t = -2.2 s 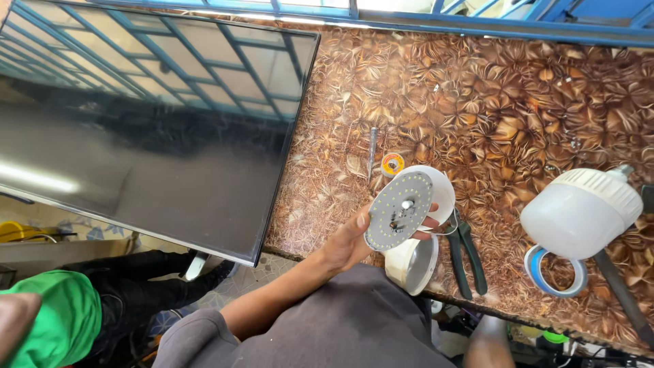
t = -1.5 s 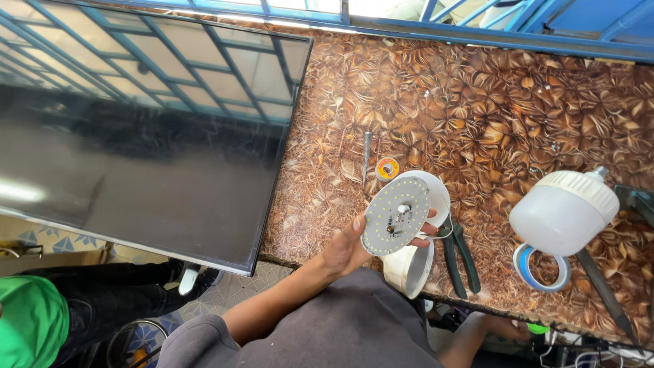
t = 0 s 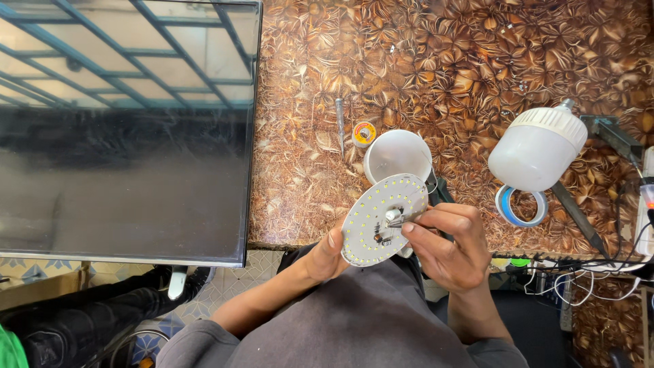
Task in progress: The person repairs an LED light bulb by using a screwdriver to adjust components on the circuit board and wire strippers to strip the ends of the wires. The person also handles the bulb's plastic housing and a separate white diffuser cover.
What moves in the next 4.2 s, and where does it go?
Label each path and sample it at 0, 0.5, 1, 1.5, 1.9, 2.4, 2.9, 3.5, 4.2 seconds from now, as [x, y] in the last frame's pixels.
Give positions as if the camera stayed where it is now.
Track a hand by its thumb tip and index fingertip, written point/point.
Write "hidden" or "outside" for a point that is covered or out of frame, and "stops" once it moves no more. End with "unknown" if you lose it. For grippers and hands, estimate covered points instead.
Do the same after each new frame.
round LED circuit board: [384, 220] [384, 219] [385, 217] [386, 217] [385, 216] [384, 216] [380, 209] [378, 204] [376, 198]
metal tweezers: [407, 219] [406, 217] [406, 216] [408, 215] [407, 213] [405, 214] [407, 219] [410, 232] [482, 163]
left hand: [336, 233]/[396, 208] [336, 232]/[402, 207] [340, 232]/[404, 199] [343, 232]/[404, 200] [344, 233]/[403, 201] [343, 226]/[395, 200] [329, 208]/[387, 192] [325, 195]/[376, 184] [322, 191]/[392, 175]
right hand: [405, 233]/[405, 230] [404, 231]/[404, 227] [403, 226]/[404, 224] [405, 226]/[405, 223] [402, 225]/[401, 223] [400, 233]/[401, 222] [399, 236]/[402, 226] [413, 242]/[415, 230] [484, 176]/[481, 152]

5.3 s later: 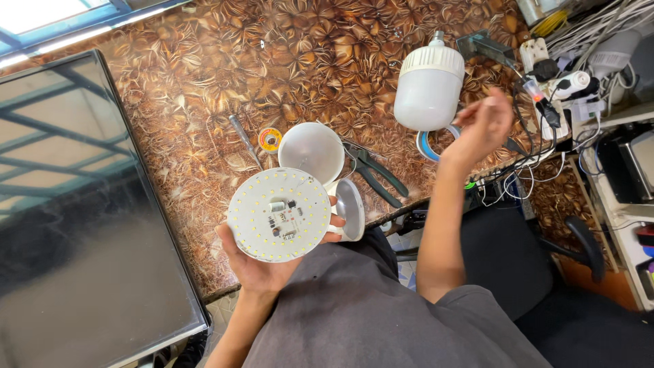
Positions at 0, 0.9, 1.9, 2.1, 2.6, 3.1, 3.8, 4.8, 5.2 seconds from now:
round LED circuit board: [279, 215] [281, 211] [304, 220] [304, 220] [306, 221] [307, 221] [308, 220] stops
soldering iron with clear handle: [534, 91] hidden [414, 191] [414, 192] [417, 192] [416, 189] [418, 183] [412, 179] [412, 180]
left hand: [218, 231]/[271, 187] [227, 231]/[309, 184] [251, 221]/[333, 198] [251, 222]/[333, 198] [256, 221]/[335, 200] [258, 222]/[337, 201] [258, 223]/[338, 200] [265, 222]/[342, 203] [264, 223]/[341, 204]

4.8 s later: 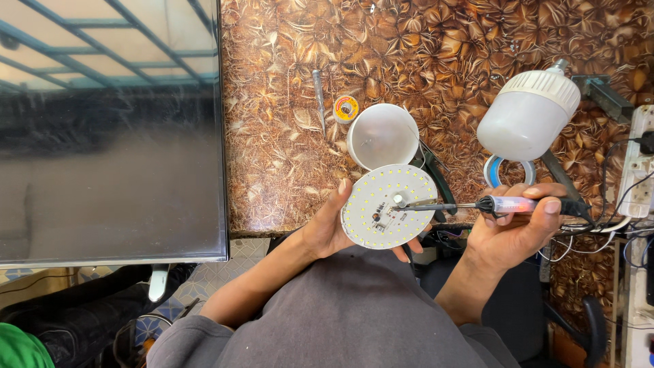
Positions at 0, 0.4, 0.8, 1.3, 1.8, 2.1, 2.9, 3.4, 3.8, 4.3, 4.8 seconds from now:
round LED circuit board: [389, 206] [389, 207] [388, 206] [390, 208] [392, 211] [391, 210] [385, 202] [377, 190] [377, 188] [385, 185] [378, 184]
soldering iron with clear handle: [512, 204] [511, 206] [515, 206] [512, 205] [512, 202] [512, 201] [624, 203] outside [645, 146] [631, 141] [631, 141]
left hand: [346, 190]/[419, 199] [344, 190]/[419, 201] [343, 191]/[419, 199] [346, 194]/[422, 200] [351, 197]/[423, 205] [350, 196]/[423, 206] [340, 188]/[411, 189] [327, 182]/[389, 170] [327, 181]/[389, 165] [333, 171]/[394, 154] [328, 170]/[391, 153]
right hand: [552, 205]/[529, 204] [553, 205]/[528, 206] [558, 208]/[532, 207] [554, 205]/[529, 204] [553, 200]/[526, 200] [553, 199]/[527, 200] outside/[615, 214] outside/[637, 199] outside/[639, 156] [541, 158]/[535, 158] [438, 167]/[445, 158]

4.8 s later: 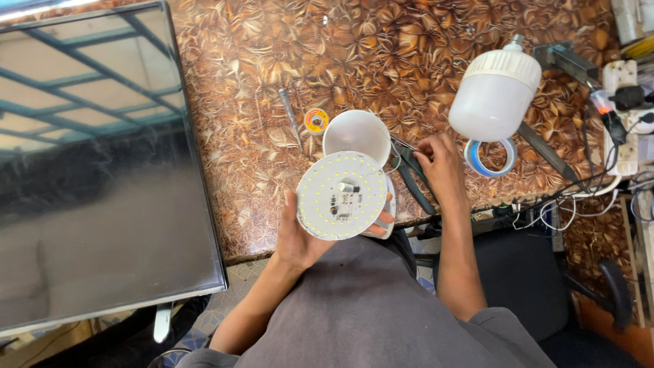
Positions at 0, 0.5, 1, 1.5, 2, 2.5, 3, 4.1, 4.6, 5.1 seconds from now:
metal tweezers: [409, 146] [443, 129] [394, 197] [382, 199] [381, 202] [381, 202] [381, 204] [436, 163] [376, 197] [374, 197]
left hand: [290, 190]/[349, 163] [290, 197]/[353, 175] [297, 194]/[355, 177] [301, 194]/[362, 181] [302, 196]/[366, 187] [303, 200]/[370, 194] [306, 201]/[371, 195] [293, 197]/[363, 179] [299, 188]/[355, 174] [298, 188]/[356, 176]
right hand: [416, 161]/[421, 151] [448, 156]/[455, 137] [396, 210]/[399, 188] [383, 211]/[385, 202] [381, 212]/[391, 205] [383, 212]/[392, 204] [381, 212]/[389, 206] [429, 179]/[441, 176] [376, 209]/[377, 199] [376, 208]/[373, 200]

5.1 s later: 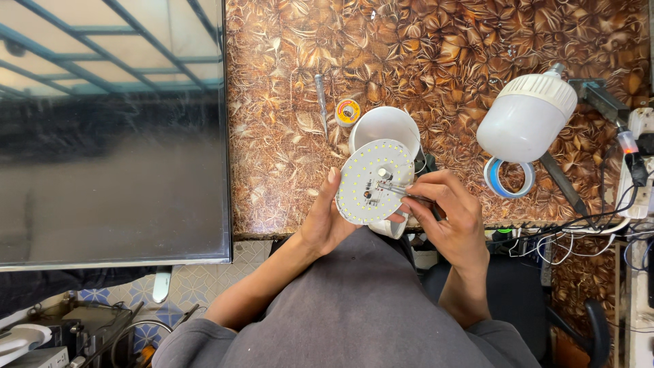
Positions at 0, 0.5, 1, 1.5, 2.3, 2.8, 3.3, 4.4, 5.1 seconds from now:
round LED circuit board: [374, 182] [374, 182] [375, 182] [371, 185] [369, 184] [371, 179] [374, 181] [380, 183] [394, 205]
metal tweezers: [406, 192] [402, 190] [403, 191] [436, 179] [443, 182] [402, 197] [394, 196] [398, 233] hidden
left hand: [337, 169]/[393, 168] [337, 172]/[393, 171] [336, 170]/[393, 168] [321, 167]/[389, 164] [322, 171]/[386, 165] [328, 179]/[381, 165] [338, 189]/[382, 173] [352, 207]/[397, 170] [389, 275]/[407, 189]
right hand: [407, 202]/[407, 194] [407, 200]/[406, 195] [408, 200]/[409, 195] [447, 189]/[442, 177] [447, 189]/[456, 189] [397, 203]/[401, 197] [389, 197]/[392, 197] [386, 205]/[393, 198] [413, 211]/[406, 189]

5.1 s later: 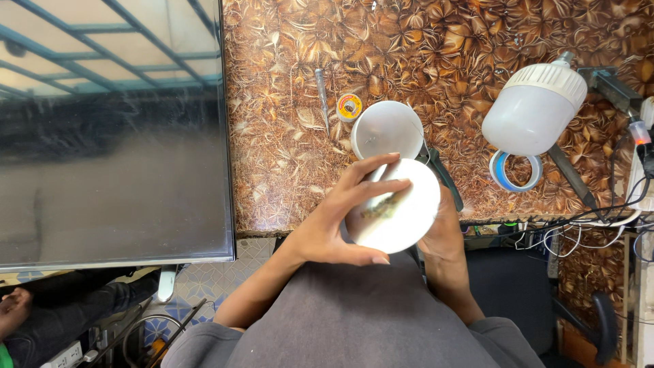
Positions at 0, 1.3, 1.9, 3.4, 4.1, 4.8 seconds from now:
round LED circuit board: [393, 205] [407, 211] [395, 202] [326, 165] [344, 198] [329, 247]
thin white wire: [428, 156] [428, 156] hidden [410, 179] [364, 174] [354, 178]
left hand: [388, 278]/[406, 190] [411, 271]/[417, 205] [396, 267]/[387, 179] [294, 166]/[326, 158] [335, 171]/[340, 172] [358, 186]/[361, 173]
right hand: [413, 211]/[406, 188] [442, 207]/[429, 189] [409, 195]/[416, 186] [419, 161]/[421, 159] [382, 184]/[375, 181] [368, 183]/[362, 180]

